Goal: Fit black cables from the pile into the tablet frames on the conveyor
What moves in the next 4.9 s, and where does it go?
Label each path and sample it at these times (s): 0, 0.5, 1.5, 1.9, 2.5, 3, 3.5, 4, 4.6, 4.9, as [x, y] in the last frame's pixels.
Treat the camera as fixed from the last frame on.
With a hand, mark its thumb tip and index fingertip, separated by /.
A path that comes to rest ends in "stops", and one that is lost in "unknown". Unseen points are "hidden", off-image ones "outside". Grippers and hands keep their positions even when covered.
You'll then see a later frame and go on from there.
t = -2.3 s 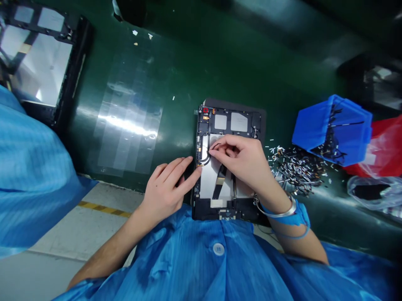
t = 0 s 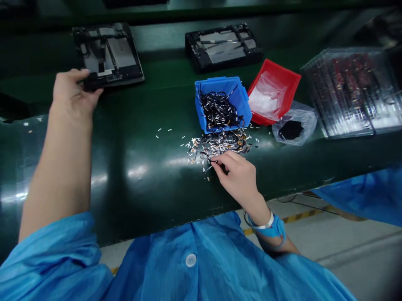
black tablet frame with silver panels: [108, 55] outside stops
thin black cable: hidden hidden hidden hidden [191, 183] [192, 184] [191, 183] [190, 182] [187, 182] [181, 179]
left hand: [87, 71]/[85, 58] [197, 199]/[205, 181] [163, 204]/[190, 190] [190, 212]/[196, 193] [192, 214]/[198, 194] [191, 213]/[197, 193] [192, 214]/[197, 194] [189, 213]/[194, 197] [180, 191]/[179, 204] [185, 182]/[185, 197]
right hand: [214, 161]/[212, 163] [214, 170]/[211, 171] [259, 148]/[255, 148] [256, 150]/[256, 154] [196, 182]/[192, 183] [196, 191]/[191, 183] [199, 192]/[191, 182] [194, 181]/[192, 181] [201, 176]/[198, 179] [185, 184]/[177, 183]

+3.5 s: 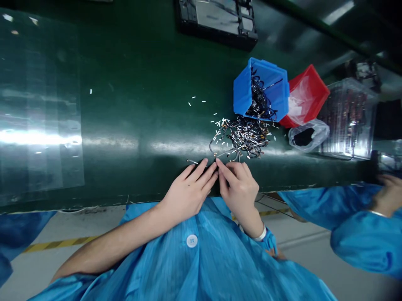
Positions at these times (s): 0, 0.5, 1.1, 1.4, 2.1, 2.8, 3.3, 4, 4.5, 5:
black tablet frame with silver panels: [217, 18] [217, 18] [217, 18] [217, 18] [217, 18] [217, 18] outside [148, 93] [177, 146] [177, 146]
thin black cable: [215, 161] [215, 159] [233, 155] [232, 150] [217, 140] [223, 139] [279, 104] [278, 111] [175, 138] [148, 138]
left hand: [210, 190]/[217, 172] [209, 188]/[214, 174] [219, 162]/[213, 176] [230, 154]/[224, 169] [224, 144]/[219, 121] [235, 148]/[221, 113] outside [156, 137]/[143, 137] [165, 235]/[180, 231] [138, 172]/[142, 153]
right hand: [223, 170]/[216, 160] [220, 159]/[217, 158] [247, 152]/[245, 153] [235, 155]/[227, 152] [221, 144]/[215, 147] [233, 133]/[222, 136] [275, 118]/[273, 108] [274, 114]/[275, 111] [171, 145]/[167, 134] [151, 139]/[144, 123]

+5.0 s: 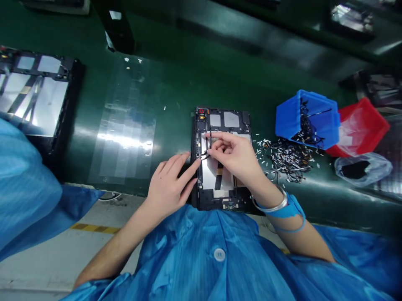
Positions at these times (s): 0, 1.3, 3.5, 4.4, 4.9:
left hand: [193, 176]/[199, 160] [197, 177]/[201, 161] [292, 122]/[339, 103] [297, 197]/[301, 184] [295, 198]/[300, 184]
right hand: [207, 150]/[202, 136] [224, 153]/[214, 141] [320, 180]/[310, 177] [352, 173]/[342, 169] [338, 180]/[329, 179]

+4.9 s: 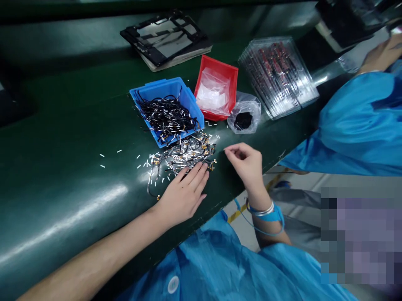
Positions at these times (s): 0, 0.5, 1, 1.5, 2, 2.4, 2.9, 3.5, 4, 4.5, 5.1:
thin black cable: hidden hidden hidden hidden hidden hidden hidden [214, 159] [227, 152] [222, 157] [221, 157]
left hand: [207, 194]/[208, 173] [209, 195]/[213, 174] [211, 193]/[214, 172] [215, 189]/[216, 168] [207, 173]/[211, 161] [207, 175]/[211, 160] [205, 175]/[210, 160] [206, 173]/[212, 158] [223, 154]/[225, 158] [220, 158]/[223, 159] [220, 160]/[219, 165]
right hand: [230, 148]/[226, 150] [228, 155]/[224, 156] [231, 153]/[231, 156] [233, 152]/[231, 154] [217, 160]/[216, 163] [218, 160]/[217, 162] [217, 159]/[218, 159] [218, 157]/[217, 159] [233, 154]/[229, 153] [227, 160]/[224, 154] [226, 159]/[225, 154]

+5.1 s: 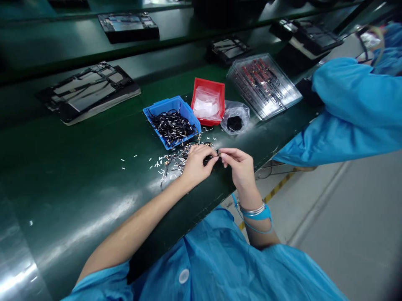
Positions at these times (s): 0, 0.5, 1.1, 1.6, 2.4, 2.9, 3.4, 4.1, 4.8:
thin black cable: [217, 154] [214, 149] [216, 132] [231, 141] [186, 151] [185, 155] [188, 154] stops
left hand: [217, 157]/[216, 161] [216, 152]/[215, 156] [202, 120]/[195, 127] [222, 132]/[219, 134] [189, 157]/[194, 162] [188, 161]/[192, 167] [190, 159]/[194, 166] [184, 158]/[193, 161] [191, 161]/[192, 171]
right hand: [220, 155]/[220, 151] [216, 148]/[218, 147] [226, 134]/[225, 131] [237, 139]/[239, 136] [187, 152]/[191, 150] [186, 156]/[189, 155] [190, 156]/[189, 156] [190, 156]/[192, 157] [193, 154]/[194, 157]

